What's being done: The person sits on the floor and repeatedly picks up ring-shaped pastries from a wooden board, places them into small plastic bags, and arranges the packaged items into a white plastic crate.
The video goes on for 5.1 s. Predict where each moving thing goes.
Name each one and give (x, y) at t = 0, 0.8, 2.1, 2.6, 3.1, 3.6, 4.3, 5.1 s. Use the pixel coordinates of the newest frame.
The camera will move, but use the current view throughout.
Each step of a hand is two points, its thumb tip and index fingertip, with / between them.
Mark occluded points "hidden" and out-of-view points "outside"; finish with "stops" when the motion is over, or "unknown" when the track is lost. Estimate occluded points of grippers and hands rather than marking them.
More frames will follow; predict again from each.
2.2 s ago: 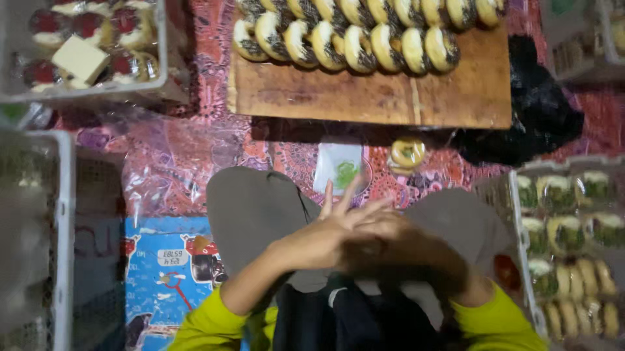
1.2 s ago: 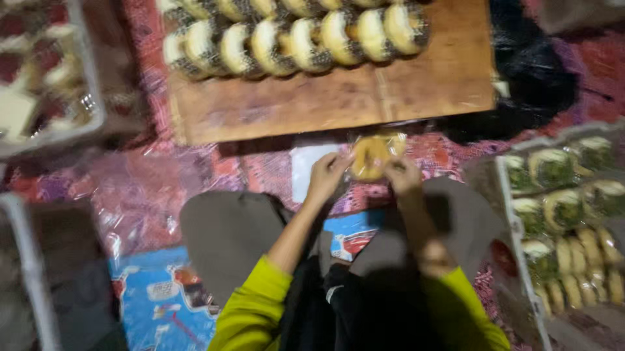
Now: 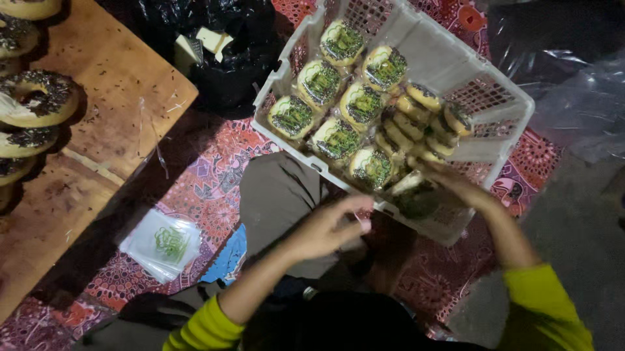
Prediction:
small stack of bagged ring pastries: (418, 185) (404, 98) hidden hidden hidden hidden hidden hidden
ring pastry with cream and sprinkles: (35, 98) (35, 98) (35, 98) (97, 39) (103, 97) (74, 250) (189, 311) outside
small clear bag with green logo: hidden hidden (139, 243) (91, 275) (84, 242) (44, 274) (181, 319) outside
left hand: (365, 227)/(372, 206) (360, 228)/(363, 196) (124, 244)/(113, 243) (87, 278)/(92, 259) (70, 242)/(82, 215) (81, 248)/(88, 227) (163, 303)/(169, 285) outside
right hand: (429, 184)/(426, 162) (430, 92)/(438, 88) (140, 213)/(133, 211) (84, 71)/outside (112, 136)/(95, 39) (86, 293)/(24, 215) (175, 226)/(152, 213) (122, 342)/(124, 334)

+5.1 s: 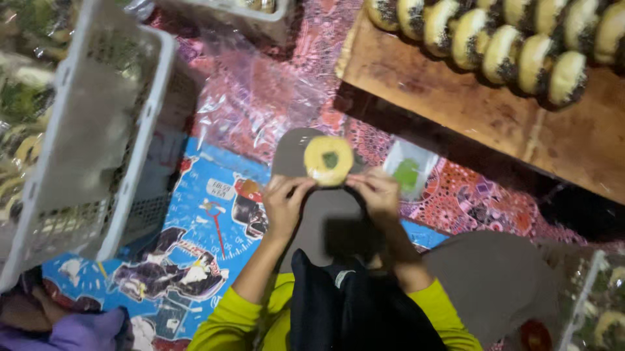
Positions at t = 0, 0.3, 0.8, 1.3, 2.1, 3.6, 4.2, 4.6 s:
ring pastry with cream and sprinkles: (328, 160) (344, 173) (501, 175) stops
ring pastry with cream and sprinkles: (567, 78) (567, 78) (567, 78) (567, 78) (593, 124) (437, 274) (377, 148) (456, 172)
small clear bag with green logo: (328, 162) (344, 173) (501, 175) stops
small clear bag with green logo: hidden hidden (419, 177) (422, 165) (401, 132) (442, 275) (380, 150) (455, 172)
left hand: (310, 183)/(307, 180) (329, 189)/(326, 179) (395, 187)/(403, 142) (397, 146)/(385, 136) (380, 118)/(400, 117) (428, 257)/(448, 252) (336, 177)/(333, 171) (392, 205)/(382, 172)
right hand: (355, 181)/(356, 178) (374, 182)/(382, 173) (432, 168)/(435, 154) (421, 189)/(421, 160) (550, 135)/outside (454, 244)/(448, 228) (395, 177)/(391, 176) (448, 196)/(455, 180)

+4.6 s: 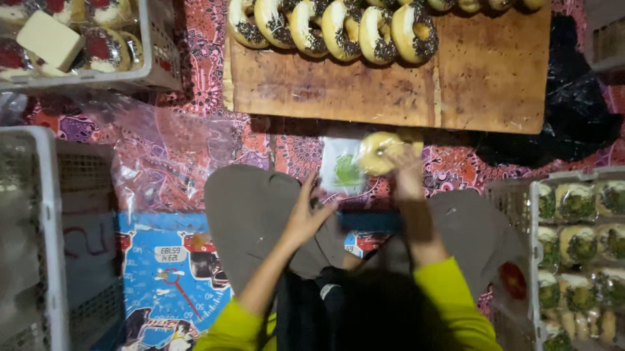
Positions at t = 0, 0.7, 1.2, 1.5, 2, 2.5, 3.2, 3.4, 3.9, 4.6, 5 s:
ring pastry with cream and sprinkles: (412, 144) hidden hidden hidden hidden hidden hidden hidden hidden hidden (399, 166)
ring pastry with cream and sprinkles: (380, 153) (413, 148) (413, 148) (413, 148) (413, 148) (413, 148) (413, 148) (413, 148) (413, 148) (413, 148) (405, 168)
ring pastry with cream and sprinkles: (414, 33) (414, 33) (414, 33) (451, 57) (419, 139) (364, 157) (373, 287) (356, 301) (287, 246) (361, 169) (392, 165)
small clear bag with green logo: (412, 144) hidden hidden hidden hidden hidden hidden hidden hidden hidden (399, 166)
small clear bag with green logo: (378, 154) (413, 149) (413, 149) (413, 149) (413, 149) (413, 149) (413, 149) (413, 149) (413, 149) (413, 149) (405, 168)
small clear bag with green logo: hidden (350, 173) (292, 155) (279, 160) (327, 121) (358, 144) (363, 262) (350, 277) (302, 232) (360, 168) (378, 163)
left hand: (330, 208)/(312, 178) (337, 181)/(327, 139) (282, 141)/(301, 137) (264, 141)/(285, 133) (311, 109)/(332, 102) (359, 143)/(371, 137) (359, 252)/(378, 246) (369, 253)/(394, 249) (266, 221)/(278, 217) (337, 181)/(333, 169) (376, 166)/(376, 160)
right hand: (384, 177)/(384, 160) (332, 163)/(338, 159) (425, 79)/(458, 69) (440, 86)/(501, 32) (408, 168)/(496, 109) (395, 181)/(459, 137) (414, 235)/(410, 220) (377, 272)/(373, 237) (316, 198)/(309, 200) (369, 176)/(376, 167) (419, 163)/(414, 156)

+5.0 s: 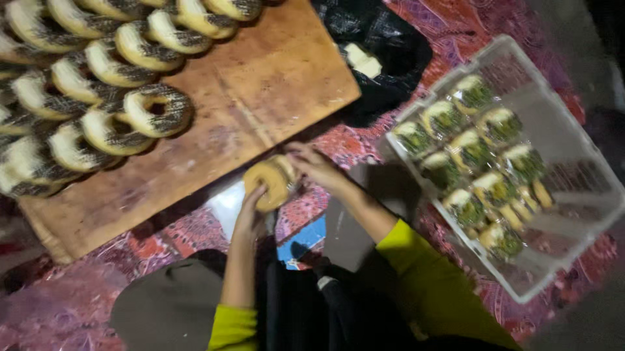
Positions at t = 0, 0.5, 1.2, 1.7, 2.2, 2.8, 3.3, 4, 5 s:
ring pastry with cream and sprinkles: (285, 174) (391, 322) (504, 237) hidden hidden hidden hidden hidden hidden
ring pastry with cream and sprinkles: (278, 178) (399, 308) (506, 237) hidden hidden hidden hidden hidden hidden
ring pastry with cream and sprinkles: (266, 185) (369, 298) (490, 243) hidden hidden hidden hidden hidden hidden
small clear bag with green logo: (285, 174) (391, 322) (504, 237) hidden hidden hidden hidden hidden hidden
small clear bag with green logo: (278, 178) (399, 308) (506, 237) hidden hidden hidden hidden hidden hidden
small clear bag with green logo: (266, 185) (370, 298) (489, 243) hidden hidden hidden hidden hidden hidden
stack of plastic bags with green logos: (228, 207) (228, 207) (228, 207) (228, 207) (228, 207) (243, 196) (257, 194) (256, 191) (227, 205)
left hand: (263, 191)/(266, 182) (346, 245)/(385, 274) (334, 246)/(344, 238) (305, 250)/(312, 238) (232, 279)/(245, 264) (223, 205)/(206, 198) (227, 210)/(203, 204) (218, 210)/(199, 209) (180, 223)/(178, 216)
right hand: (293, 163)/(290, 157) (399, 300)/(374, 297) (526, 242)/(517, 222) (555, 206)/(565, 196) (464, 136)/(464, 126) (259, 186)/(266, 170) (261, 181)/(261, 165) (258, 184)/(263, 163) (211, 243)/(201, 231)

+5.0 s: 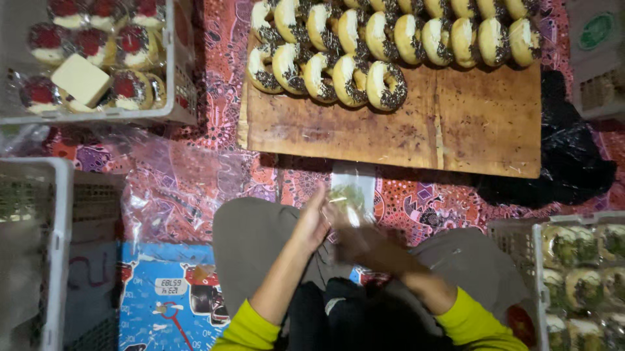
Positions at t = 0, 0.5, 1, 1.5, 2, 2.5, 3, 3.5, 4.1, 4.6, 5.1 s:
ring pastry with cream and sprinkles: (386, 86) (400, 123) (393, 186) (353, 229) (337, 210) outside outside (313, 321) (237, 265) (416, 197) (424, 198)
small clear bag with green logo: (344, 207) (261, 190) (304, 182) (327, 289) (331, 244) outside outside (295, 349) (233, 272) (416, 197) (424, 198)
left hand: (319, 187)/(311, 178) (247, 181)/(265, 175) (286, 159)/(301, 153) (325, 187)/(342, 177) (339, 195)/(340, 187) (346, 277)/(352, 262) (341, 290)/(346, 277) (322, 306)/(341, 289) (238, 273)/(237, 272) (344, 219)/(338, 187) (340, 219)/(335, 179)
right hand: (343, 224)/(338, 207) (403, 144)/(446, 89) (381, 201)/(469, 157) (355, 247)/(429, 189) (368, 240)/(407, 207) (362, 279)/(356, 264) (354, 281)/(349, 268) (339, 290)/(330, 261) (278, 246)/(280, 247) (400, 188)/(406, 178) (339, 191)/(344, 183)

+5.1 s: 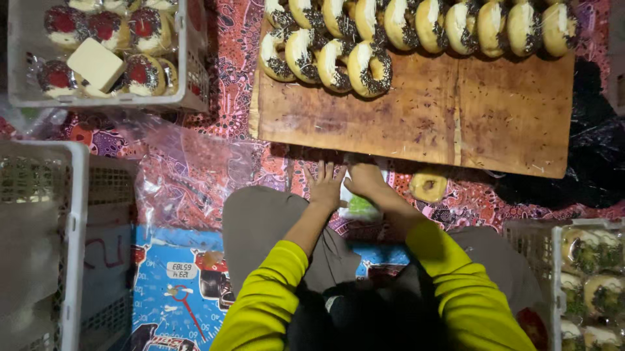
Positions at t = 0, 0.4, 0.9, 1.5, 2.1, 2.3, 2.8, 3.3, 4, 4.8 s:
ring pastry with cream and sprinkles: (370, 69) (370, 69) (367, 67) (408, 118) (371, 191) (368, 189) (344, 178) (362, 265) (308, 270) (402, 177)
small clear bag with green logo: (361, 193) (362, 195) (280, 173) (320, 155) (361, 178) (365, 178) (343, 171) (363, 249) (312, 259) (402, 175)
left hand: (346, 207)/(343, 166) (350, 192)/(322, 157) (257, 162)/(272, 154) (293, 148)/(313, 138) (350, 169)/(354, 164) (354, 175)/(361, 167) (335, 169)/(337, 159) (350, 220)/(361, 218) (292, 227)/(304, 221) (331, 227)/(320, 200)
right hand: (347, 179)/(352, 170) (360, 201)/(364, 189) (352, 100)/(414, 40) (388, 124)/(479, 90) (360, 215)/(447, 160) (356, 205)/(440, 164) (369, 228)/(410, 201) (380, 241)/(376, 223) (323, 243)/(319, 230) (412, 184)/(414, 180)

